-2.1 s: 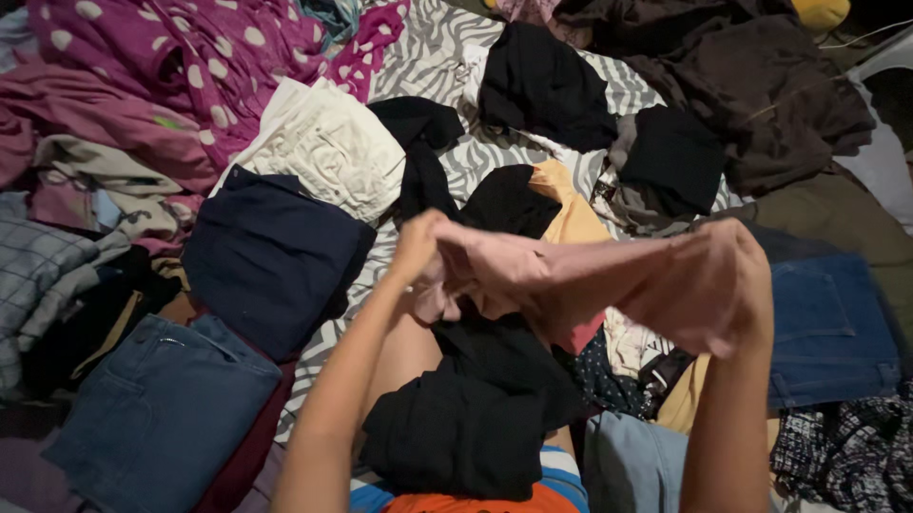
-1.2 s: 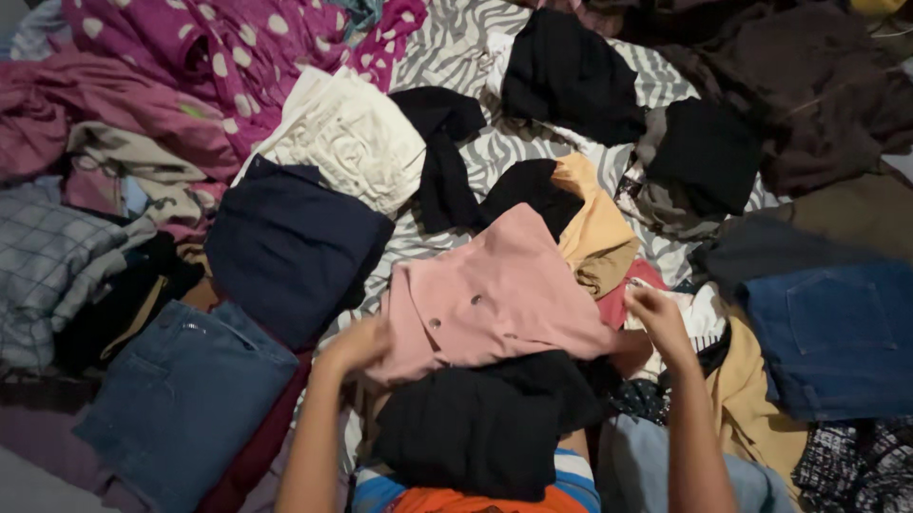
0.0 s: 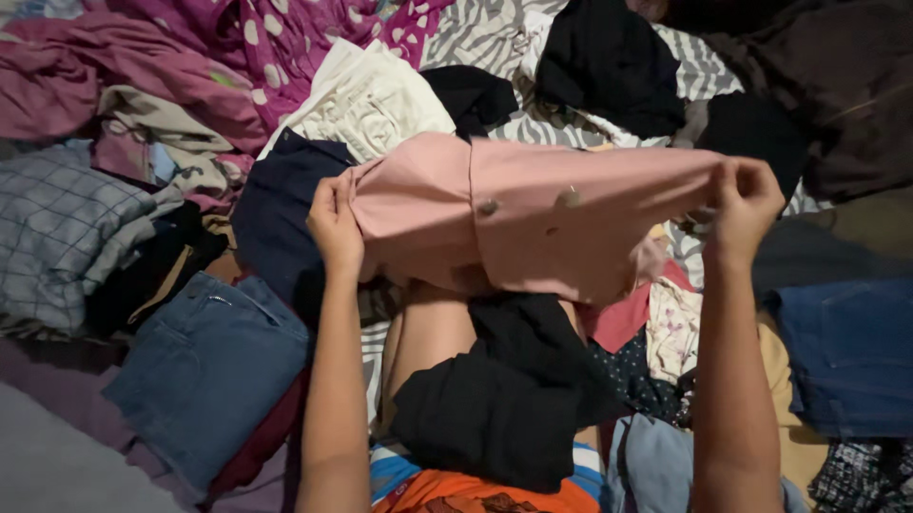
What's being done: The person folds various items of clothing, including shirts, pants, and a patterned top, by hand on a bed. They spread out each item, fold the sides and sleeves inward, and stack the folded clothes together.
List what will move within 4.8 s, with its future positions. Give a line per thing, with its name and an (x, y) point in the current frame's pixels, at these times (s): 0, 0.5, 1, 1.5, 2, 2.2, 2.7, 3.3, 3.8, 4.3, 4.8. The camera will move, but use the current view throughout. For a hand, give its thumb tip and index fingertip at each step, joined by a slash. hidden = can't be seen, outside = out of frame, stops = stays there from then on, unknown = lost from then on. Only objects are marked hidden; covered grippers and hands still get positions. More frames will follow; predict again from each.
pink buttoned top: (528, 214) (555, 225) (543, 230) (544, 234) (545, 236) (550, 222) (601, 201) (612, 277) (589, 221) (614, 207) (586, 268)
left hand: (343, 179)/(351, 189) (401, 126)/(404, 121) (443, 227)/(441, 225) (449, 208)/(442, 196) (455, 226)/(442, 214) (441, 188)/(431, 188) (403, 130)/(397, 118) (661, 200)/(661, 180) (618, 152)/(611, 138) (566, 103)/(555, 111) (536, 270)/(536, 255)
right hand: (725, 163)/(723, 169) (754, 158)/(751, 160) (650, 251)/(650, 238) (622, 269)/(632, 258) (628, 268)/(635, 277) (680, 238)/(680, 240) (776, 214)/(785, 194) (651, 160)/(692, 155) (599, 274)/(610, 249) (697, 220)/(707, 210) (641, 328)/(642, 321)

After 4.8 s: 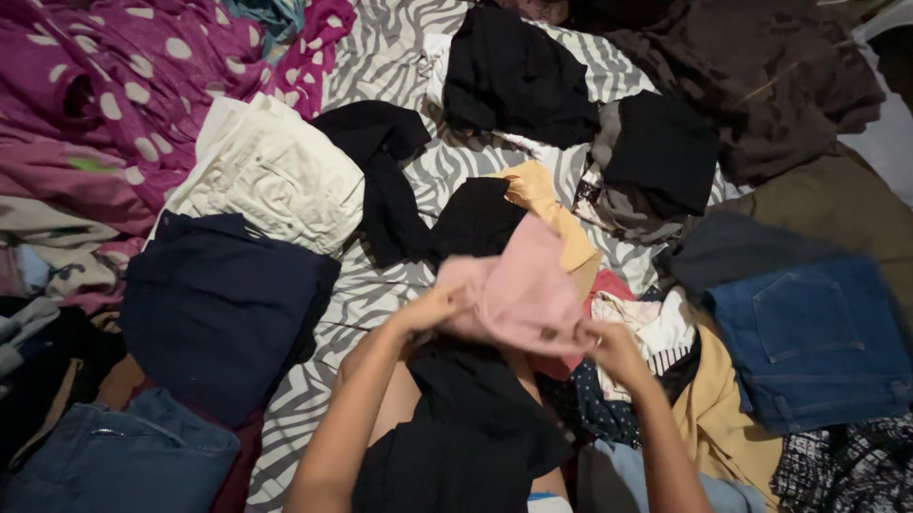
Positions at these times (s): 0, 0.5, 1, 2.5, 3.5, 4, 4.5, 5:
pink buttoned top: (521, 292) (514, 273) (503, 272) (652, 182) (672, 171) stops
black top: (475, 218) (475, 218) (475, 218) (475, 218) (475, 218) (475, 218) (483, 256) (419, 281)
left hand: (471, 303)/(471, 283) (460, 217)/(440, 206) (443, 285)/(433, 308) (617, 160)/(633, 167) (618, 190)/(610, 178) (517, 299)/(508, 276) (472, 280)/(461, 274) (305, 227)/(298, 217)
right hand: (585, 347)/(584, 341) (563, 256)/(578, 233) (537, 268)/(564, 258) (579, 320)/(594, 308) (583, 323)/(595, 310) (590, 332)/(600, 318) (576, 294)/(596, 277) (531, 286)/(537, 276)

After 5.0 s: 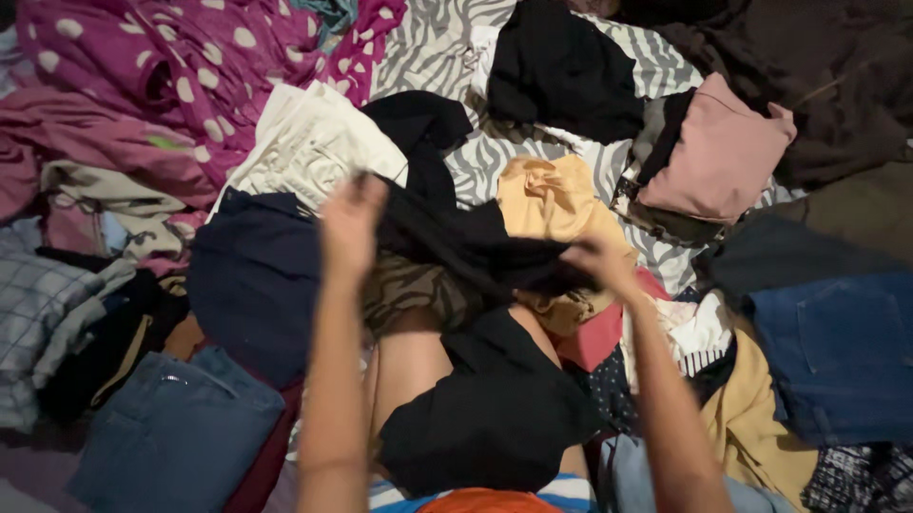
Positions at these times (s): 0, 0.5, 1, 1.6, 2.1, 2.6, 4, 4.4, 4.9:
black top: (464, 245) (474, 201) (480, 289) (491, 296) (497, 299) (518, 280) (577, 196) (526, 281) (537, 271)
left hand: (377, 185)/(369, 177) (157, 147)/(160, 137) (293, 285)/(295, 291) (499, 230)/(501, 232) (509, 266)/(501, 250) (508, 203)/(502, 203) (433, 196)/(425, 201) (425, 282)/(421, 291) (479, 203)/(468, 211)
right hand: (566, 256)/(572, 247) (827, 175)/(829, 177) (651, 317)/(654, 308) (511, 341)/(512, 325) (502, 337)/(505, 330) (611, 296)/(595, 301) (758, 279)/(768, 279) (641, 339)/(643, 339) (633, 236)/(635, 229)

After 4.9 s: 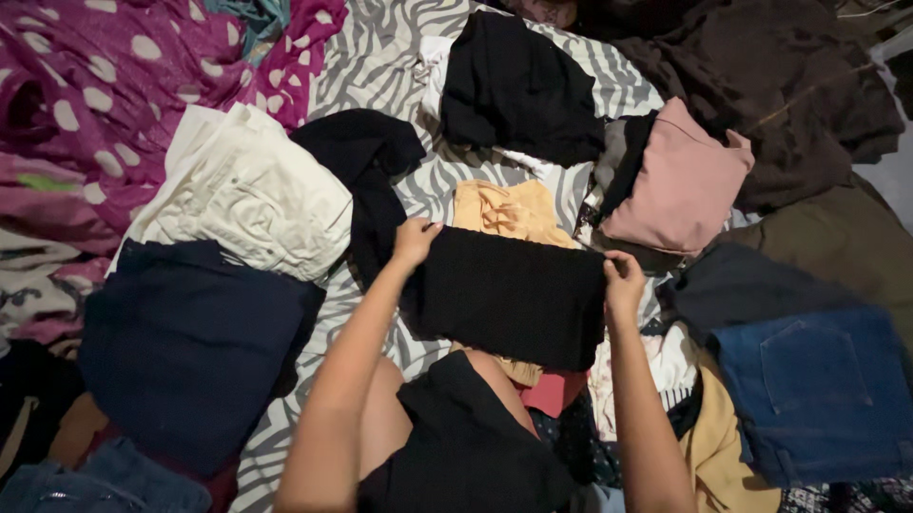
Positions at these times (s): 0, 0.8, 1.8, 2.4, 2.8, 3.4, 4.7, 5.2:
black top: (506, 296) (498, 292) (541, 224) (507, 287) (488, 318) (489, 363) (754, 203) (711, 192)
left hand: (442, 225)/(431, 232) (501, 329)/(511, 333) (481, 254)/(485, 246) (466, 309)/(466, 300) (450, 337)/(465, 312) (439, 308)/(445, 286) (659, 210)/(672, 212) (654, 192)/(629, 182)
right hand: (605, 261)/(607, 253) (500, 259)/(509, 233) (583, 251)/(606, 201) (549, 308)/(566, 299) (533, 310)/(522, 312) (520, 350)/(517, 314) (591, 345)/(597, 329) (592, 342)/(600, 324)

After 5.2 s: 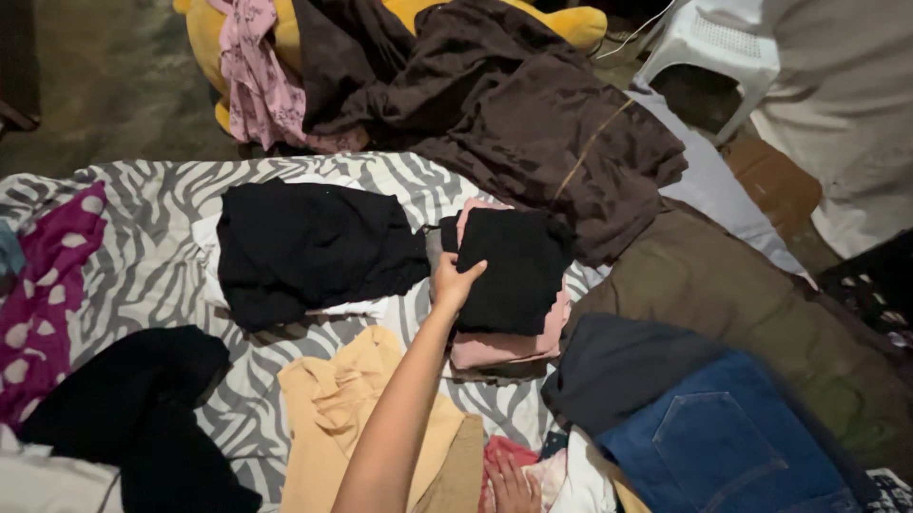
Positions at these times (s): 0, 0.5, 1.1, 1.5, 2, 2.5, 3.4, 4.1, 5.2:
black top: (511, 271) (465, 297) stops
pale yellow buttoned shirt: (357, 413) (357, 413) (357, 413) (350, 450) (337, 473) (223, 456) outside outside outside
left hand: (483, 266)/(459, 263) (415, 358)/(390, 330) (366, 472)/(339, 446) (382, 496)/(360, 469) (294, 507)/(262, 465) outside (277, 470)/(258, 452) (161, 435)/(171, 428) outside
right hand: (487, 462)/(487, 436) (496, 477)/(498, 452) (497, 457)/(503, 435) (413, 456)/(405, 446) (431, 456)/(406, 444) (487, 336)/(477, 323) (437, 410)/(433, 397) (458, 321)/(449, 306) (504, 455)/(500, 430)

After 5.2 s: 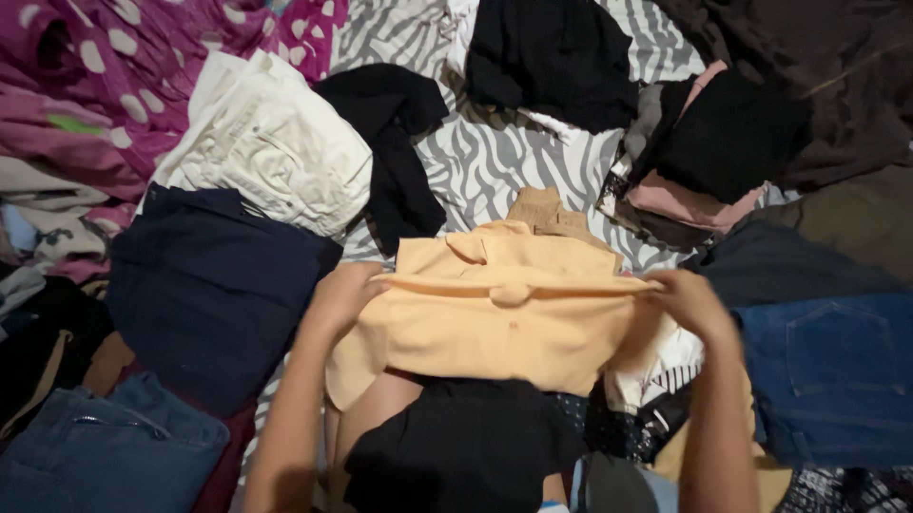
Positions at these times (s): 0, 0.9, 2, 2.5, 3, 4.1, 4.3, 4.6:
pale yellow buttoned shirt: (499, 313) (516, 282) (562, 183) (503, 278) (510, 251) (527, 245) (588, 236) (739, 183)
left hand: (387, 284)/(381, 280) (499, 253)/(501, 213) (484, 151)/(488, 142) (440, 268)/(444, 260) (452, 242)/(443, 228) (493, 233)/(507, 226) (563, 220)/(573, 207) (702, 172)/(708, 178)
right hand: (644, 295)/(645, 279) (505, 357)/(504, 322) (647, 255)/(654, 251) (588, 316)/(586, 311) (571, 230)/(573, 219) (558, 228)/(558, 218) (638, 228)/(633, 211) (794, 203)/(800, 191)

